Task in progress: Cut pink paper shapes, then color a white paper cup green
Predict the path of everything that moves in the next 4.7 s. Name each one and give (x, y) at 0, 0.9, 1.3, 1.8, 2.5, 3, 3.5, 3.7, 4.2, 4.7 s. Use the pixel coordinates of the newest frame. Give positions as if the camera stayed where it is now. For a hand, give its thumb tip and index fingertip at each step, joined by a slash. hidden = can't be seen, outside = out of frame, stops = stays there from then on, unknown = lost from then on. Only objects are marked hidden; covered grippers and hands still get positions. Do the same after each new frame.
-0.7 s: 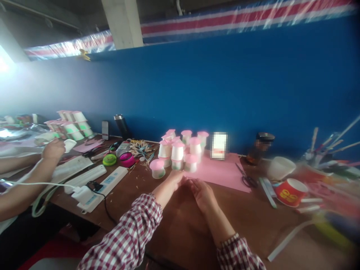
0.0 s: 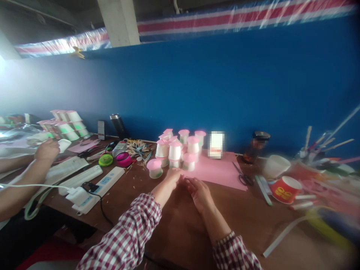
stack of white paper cups: (276, 166) (276, 166) (276, 166) (271, 164) (227, 183) (222, 192) (220, 192) (219, 192) (220, 187) (214, 178)
right hand: (192, 178)/(194, 178) (225, 184)/(219, 175) (284, 160)/(281, 158) (272, 157)/(274, 154) (235, 194)/(231, 195) (225, 203)/(226, 208) (222, 204)/(220, 201) (222, 202)/(221, 206) (222, 195)/(222, 198) (222, 185)/(215, 186)

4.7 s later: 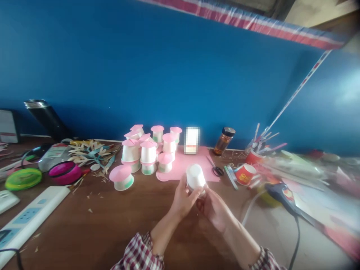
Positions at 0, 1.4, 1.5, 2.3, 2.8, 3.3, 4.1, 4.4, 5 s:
stack of white paper cups: (196, 178) (181, 167) (180, 167) (143, 182) (145, 181) stops
single white paper cup: hidden hidden hidden hidden hidden (144, 172) (198, 201) (204, 217) (209, 212)
left hand: (201, 187)/(196, 176) (184, 184)/(182, 181) (182, 185)/(181, 182) (150, 202)/(147, 203) (141, 206)/(138, 207) (139, 204)/(135, 204) (169, 201)/(172, 193) (181, 175)/(180, 164) (188, 184)/(188, 179)
right hand: (203, 185)/(196, 186) (179, 172)/(183, 161) (177, 173)/(182, 161) (141, 192)/(144, 172) (140, 186)/(145, 170) (139, 183)/(148, 163) (199, 205)/(196, 197) (206, 224)/(209, 201) (213, 217)/(212, 200)

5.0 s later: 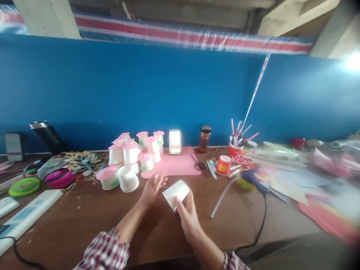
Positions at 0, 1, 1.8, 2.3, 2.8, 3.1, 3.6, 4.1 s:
single white paper cup: (176, 194) (168, 193) (159, 200) (159, 205) (148, 215) (144, 218) stops
left hand: (161, 175)/(165, 172) (174, 204)/(167, 179) (155, 207)/(158, 203) (149, 208)/(152, 204) (140, 211)/(140, 205) (135, 213)/(136, 204) (135, 213)/(137, 203) (134, 210)/(136, 206)

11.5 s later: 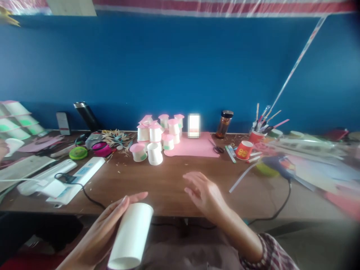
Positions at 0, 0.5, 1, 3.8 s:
single white paper cup: (131, 235) (155, 237) (160, 262) (216, 170)
left hand: (131, 196)/(142, 195) (154, 202)/(163, 197) (178, 222)/(183, 211) (173, 175)/(180, 158)
right hand: (188, 189)/(182, 179) (173, 204)/(168, 202) (177, 208)/(168, 205) (210, 175)/(217, 152)

